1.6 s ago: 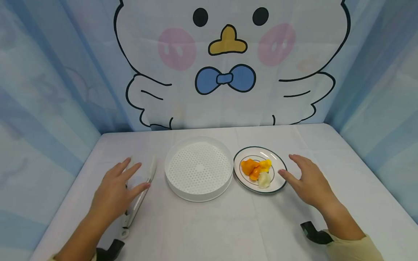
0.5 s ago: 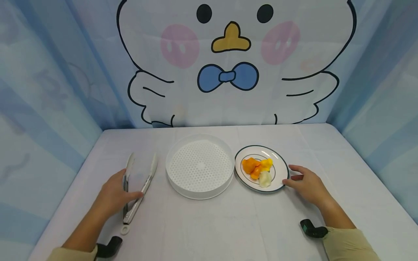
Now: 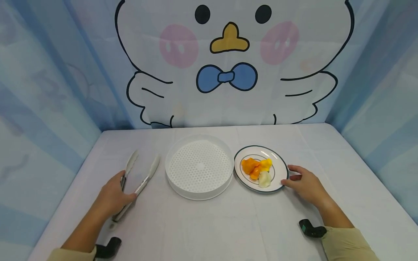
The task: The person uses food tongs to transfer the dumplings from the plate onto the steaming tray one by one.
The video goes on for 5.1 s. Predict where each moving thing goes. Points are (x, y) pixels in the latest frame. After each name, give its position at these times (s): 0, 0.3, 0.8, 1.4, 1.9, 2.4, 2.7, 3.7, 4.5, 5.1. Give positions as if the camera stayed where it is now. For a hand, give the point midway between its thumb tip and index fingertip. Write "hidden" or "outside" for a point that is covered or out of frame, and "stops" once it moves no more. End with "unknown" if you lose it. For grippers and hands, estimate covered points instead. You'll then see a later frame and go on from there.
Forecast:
metal food tongs with white tips: (133, 186) (133, 185) (132, 185) (129, 172) (155, 167) (194, 166) (209, 163) (221, 158) (223, 162) (196, 150)
orange dumpling: (248, 167) (248, 167) (248, 167) (248, 167) (248, 167) (248, 167) (248, 167) (248, 167) (249, 166) (228, 150)
left hand: (132, 183) (133, 181) (134, 184) (129, 173) (154, 169) (192, 168) (206, 164) (216, 156) (218, 160) (191, 149)

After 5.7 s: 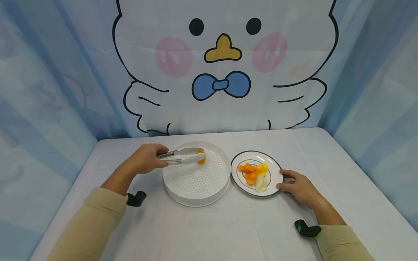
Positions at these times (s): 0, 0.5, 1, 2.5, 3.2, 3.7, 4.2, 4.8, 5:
metal food tongs with white tips: (175, 157) (177, 154) (190, 157) (223, 162) (224, 161) (219, 157) (201, 150) (208, 160) (214, 162)
orange dumpling: (247, 168) (247, 168) (247, 168) (247, 168) (247, 168) (248, 161) (234, 155) (245, 171) (245, 171)
left hand: (170, 157) (173, 154) (187, 157) (219, 161) (220, 160) (212, 156) (197, 151) (204, 159) (208, 161)

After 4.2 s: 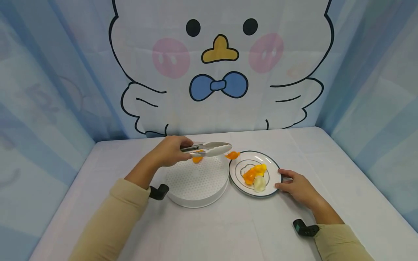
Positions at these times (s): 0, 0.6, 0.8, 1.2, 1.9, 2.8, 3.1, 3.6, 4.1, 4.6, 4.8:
metal food tongs with white tips: (199, 151) (207, 160) (212, 163) (219, 165) (222, 166) (224, 169) (226, 169) (225, 168) (222, 165) stops
orange dumpling: (233, 155) (243, 171) (243, 171) (243, 171) (243, 171) (241, 172) (241, 171) (240, 171) (237, 167) stops
orange dumpling: (250, 177) (250, 177) (250, 177) (250, 177) (250, 177) (250, 174) (250, 174) (249, 172) (246, 168) (246, 166) (246, 165)
left hand: (195, 151) (202, 160) (207, 162) (215, 166) (218, 167) (220, 169) (222, 168) (221, 168) (218, 165) stops

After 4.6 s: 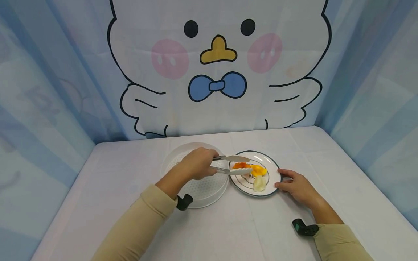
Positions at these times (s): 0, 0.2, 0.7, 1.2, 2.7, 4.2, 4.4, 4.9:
metal food tongs with white tips: (223, 165) (223, 163) (227, 167) (227, 171) (239, 178) (188, 159) (185, 160) (183, 161)
white dumpling: (259, 184) (259, 184) (259, 184) (259, 184) (266, 181) (219, 152) (215, 153) (211, 156)
left hand: (219, 165) (219, 165) (223, 167) (223, 171) (232, 177) (183, 160) (180, 161) (178, 162)

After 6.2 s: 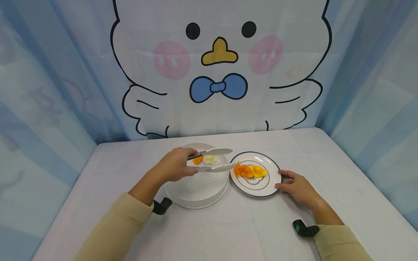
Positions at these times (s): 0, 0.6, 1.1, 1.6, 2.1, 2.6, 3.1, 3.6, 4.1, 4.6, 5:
metal food tongs with white tips: (204, 161) (226, 164) (233, 164) (238, 166) (239, 165) (233, 158) (215, 149) (189, 150) (183, 160) (190, 163) (191, 162)
yellow dumpling: (259, 172) (259, 172) (259, 172) (259, 172) (259, 170) (259, 162) (245, 150) (220, 150) (213, 160) (218, 165) (221, 164)
left hand: (199, 162) (222, 163) (228, 162) (233, 165) (233, 164) (227, 158) (211, 150) (186, 151) (179, 160) (186, 164) (187, 163)

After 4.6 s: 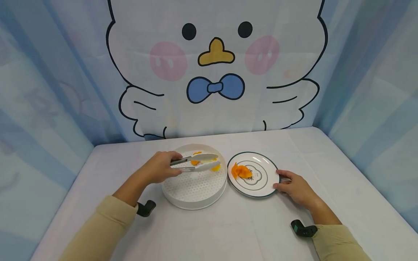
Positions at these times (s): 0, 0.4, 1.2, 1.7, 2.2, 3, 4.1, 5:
metal food tongs with white tips: (187, 164) (189, 163) (215, 163) (222, 164) (223, 165) (226, 164) (227, 166) (229, 169)
left hand: (184, 165) (185, 164) (208, 162) (216, 163) (217, 164) (221, 164) (220, 166) (223, 168)

